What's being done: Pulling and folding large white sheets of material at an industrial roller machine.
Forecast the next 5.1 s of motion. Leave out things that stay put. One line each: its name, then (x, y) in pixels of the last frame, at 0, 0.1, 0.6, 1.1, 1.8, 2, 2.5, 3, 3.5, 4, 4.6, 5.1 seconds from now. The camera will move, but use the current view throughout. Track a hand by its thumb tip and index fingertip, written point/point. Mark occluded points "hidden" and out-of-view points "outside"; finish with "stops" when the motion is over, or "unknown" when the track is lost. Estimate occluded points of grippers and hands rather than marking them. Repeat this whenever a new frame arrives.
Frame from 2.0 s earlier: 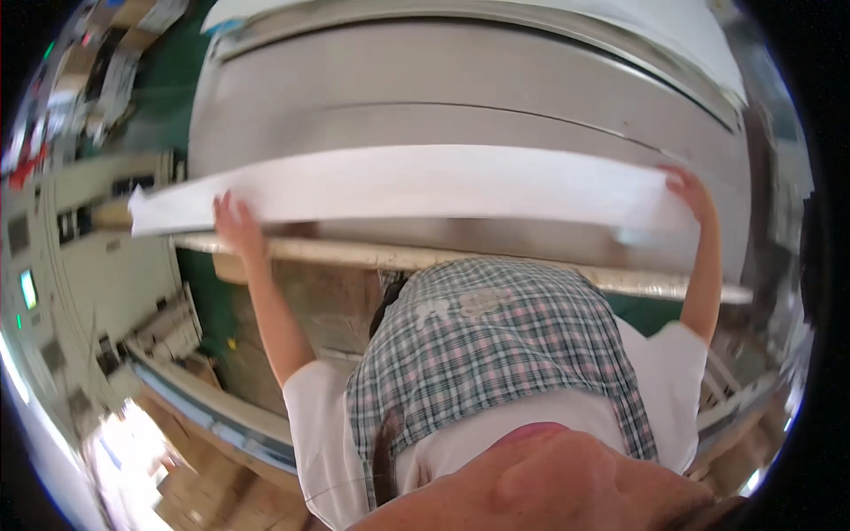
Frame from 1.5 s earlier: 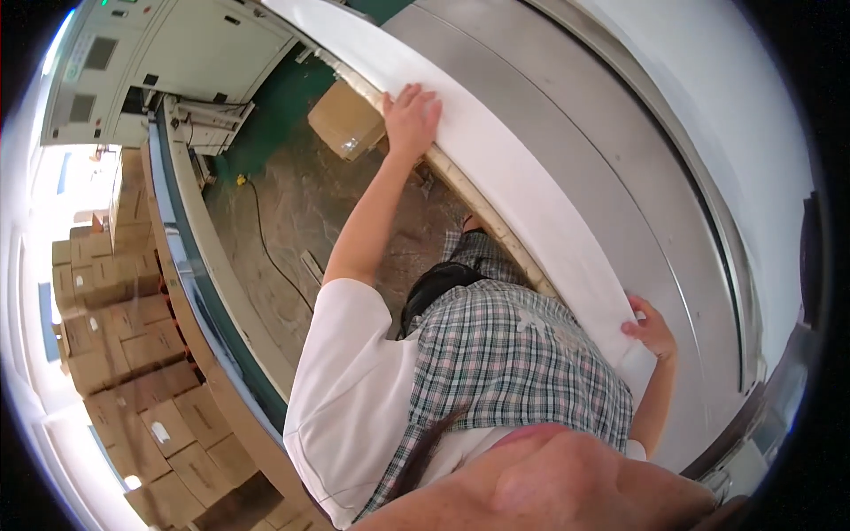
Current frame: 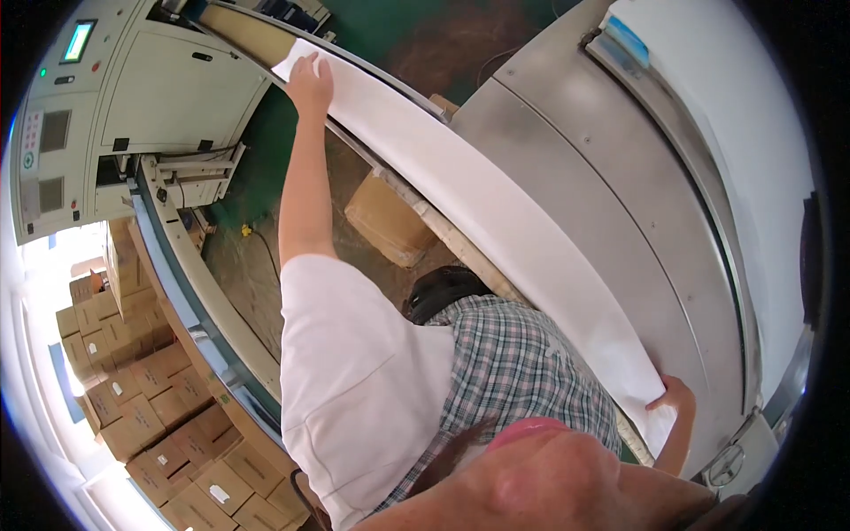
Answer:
long bundle of folded white sheets: (494, 219) (480, 201) (440, 142) (419, 142) outside outside outside outside outside outside hidden hidden
long bundle of folded white sheets: hidden hidden hidden hidden hidden hidden hidden hidden (720, 164) (725, 156) (727, 164) (729, 182)
left hand: (328, 62)/(321, 54) (353, 72)/(347, 60) (524, 225)/(525, 187) (521, 213)/(521, 181) (556, 262)/(570, 241) (548, 263)/(564, 244) (569, 221)/(578, 204) (602, 16)/(597, 12) outside/(616, 1) (617, 1)/(618, 5) (697, 113)/(689, 85) (673, 126)/(688, 93)
right hand: (649, 412)/(654, 387) (641, 397)/(646, 371) (558, 277)/(559, 244) (603, 317)/(595, 292) (676, 298)/(688, 296) (675, 297)/(688, 296) (676, 300)/(688, 298) (675, 305)/(689, 299) (676, 309)/(689, 303) (681, 305)/(695, 299) (678, 300)/(692, 295) (711, 142)/(720, 132)

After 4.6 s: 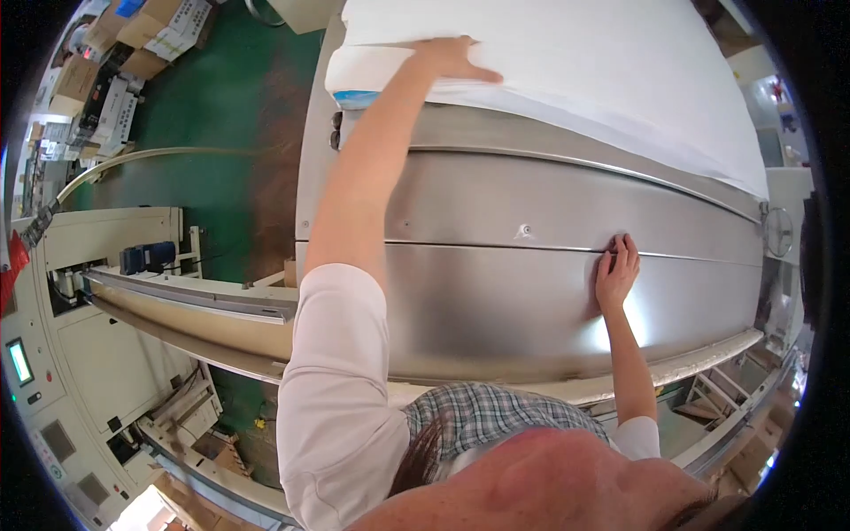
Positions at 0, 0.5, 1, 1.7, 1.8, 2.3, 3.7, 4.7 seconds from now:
long bundle of folded white sheets: (558, 86) (572, 109) (624, 118) (678, 143) (685, 147) (728, 181) (635, 291) (620, 296)
left hand: (488, 74)/(462, 48) (476, 116)/(465, 62) (433, 121)/(423, 64) (368, 120)/(373, 81) (382, 110)/(389, 72) (355, 102)/(344, 60) (385, 265)/(391, 250) (533, 322)/(535, 302)
right hand: (610, 254)/(620, 237) (519, 101)/(521, 77) (675, 138)/(673, 109) (744, 186)/(747, 161) (752, 193)/(756, 173) (787, 224)/(794, 210) (749, 276)/(740, 266) (639, 299)/(644, 277)

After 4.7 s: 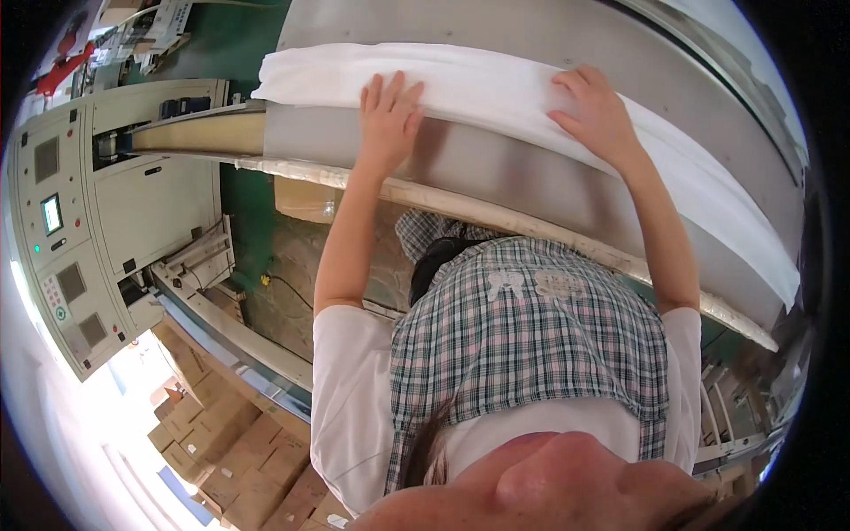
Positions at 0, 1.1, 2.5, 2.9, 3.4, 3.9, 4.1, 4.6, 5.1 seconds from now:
long bundle of folded white sheets: (531, 102) (498, 97) (571, 135) (624, 151) (635, 161) (623, 154) (613, 166) (516, 149) (430, 134)
left hand: (421, 111)/(420, 88) (271, 96)/(266, 88) (333, 83)/(328, 80) (381, 84)/(366, 77) (415, 96)/(395, 77) (413, 96)/(393, 78) (374, 107)/(358, 87) (388, 147)/(383, 131) (405, 142)/(389, 132)
right hand: (561, 113)/(563, 83) (418, 104)/(398, 93) (735, 208)/(739, 198) (774, 259)/(782, 250) (784, 260)/(785, 252) (773, 216)/(776, 210) (760, 225)/(764, 208) (707, 229)/(700, 192) (656, 198)/(632, 158)

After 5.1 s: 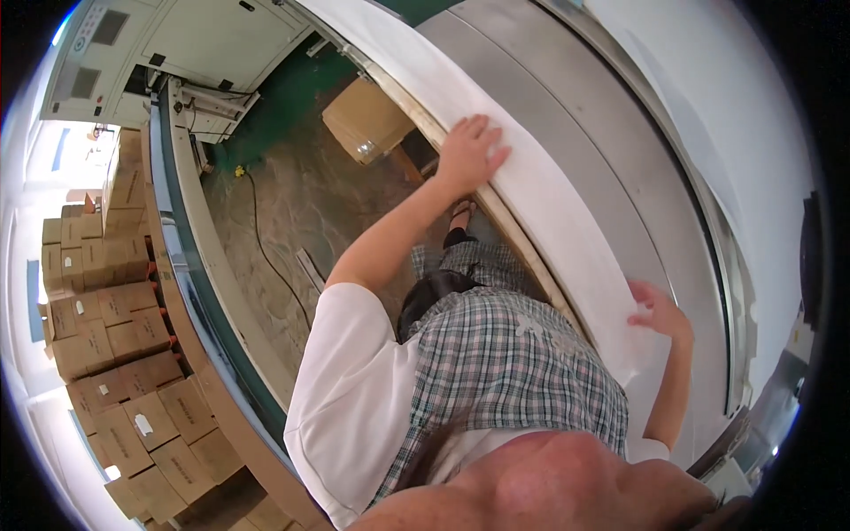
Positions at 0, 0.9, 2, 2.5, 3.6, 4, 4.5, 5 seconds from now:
long bundle of folded white sheets: (511, 159) (452, 102) (405, 43) (378, 39) outside stops
left hand: (503, 146)/(497, 130) (343, 3)/outside (432, 58)/(432, 33) (463, 122)/(482, 90) (540, 6)/outside outside outside outside
right hand: (630, 322)/(631, 284) (594, 288)/(595, 260) (470, 107)/(479, 102) (541, 141)/(539, 140) (644, 232)/(646, 238) (638, 237)/(641, 241) stops

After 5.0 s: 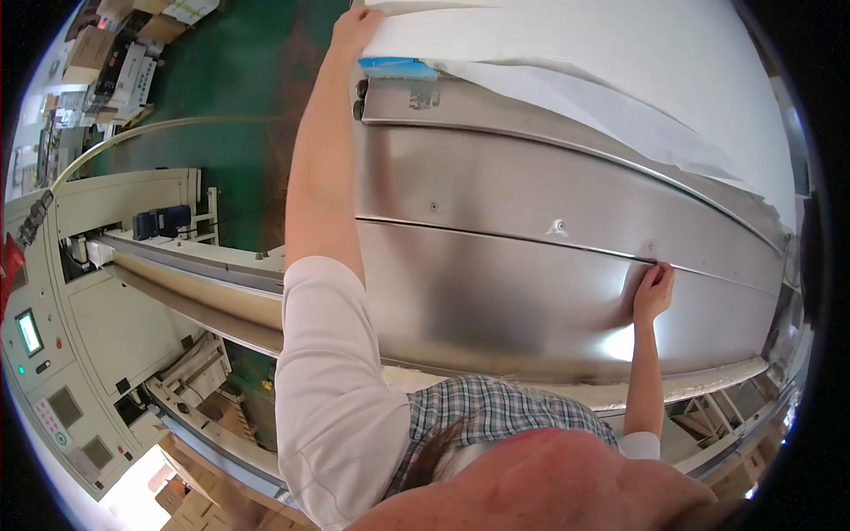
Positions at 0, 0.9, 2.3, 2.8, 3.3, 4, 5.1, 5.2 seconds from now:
long bundle of folded white sheets: (584, 73) (608, 87) (707, 144) (707, 153) (708, 159) (704, 170) (656, 175) (640, 215)
left hand: (376, 8)/(378, 11) (509, 81)/(504, 34) (393, 78)/(399, 36) (396, 82)/(406, 41) (388, 77)/(400, 35) (388, 77)/(401, 35) (362, 71)/(358, 17) (348, 141)/(345, 83)
right hand: (657, 267)/(660, 265) (610, 110)/(612, 94) (776, 227)/(775, 196) (774, 229)/(774, 197) (770, 230)/(779, 202) (769, 233)/(779, 205) unknown

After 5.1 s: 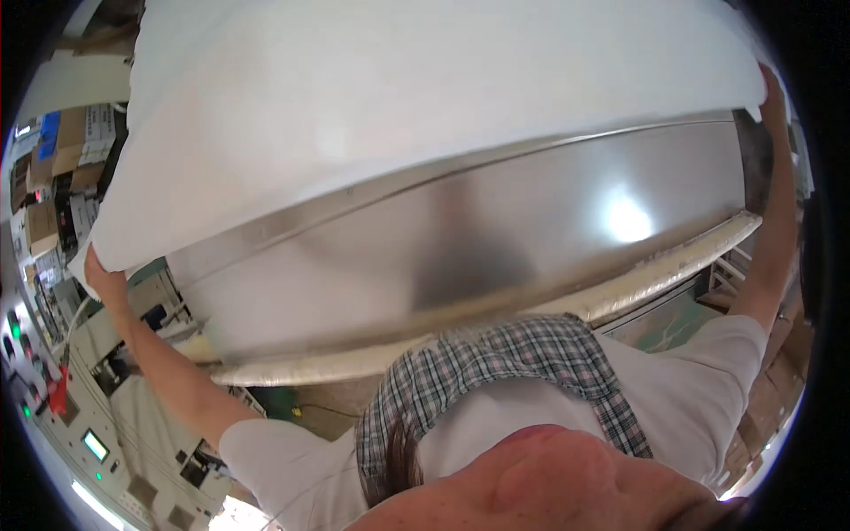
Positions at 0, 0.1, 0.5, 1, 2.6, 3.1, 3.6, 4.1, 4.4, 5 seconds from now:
long bundle of folded white sheets: (425, 80) (425, 133) (452, 266) (444, 263) (317, 269) (280, 291) (260, 297) (275, 272) (286, 265) (301, 284)
left hand: (114, 251)/(95, 238) (127, 282)/(108, 269) (225, 343)/(209, 328) (209, 332)/(209, 309) (177, 315)/(168, 310) (224, 305)/(221, 291) (188, 332)/(186, 330) (207, 319)/(207, 314) (208, 315)/(209, 312) (214, 280)/(208, 275)

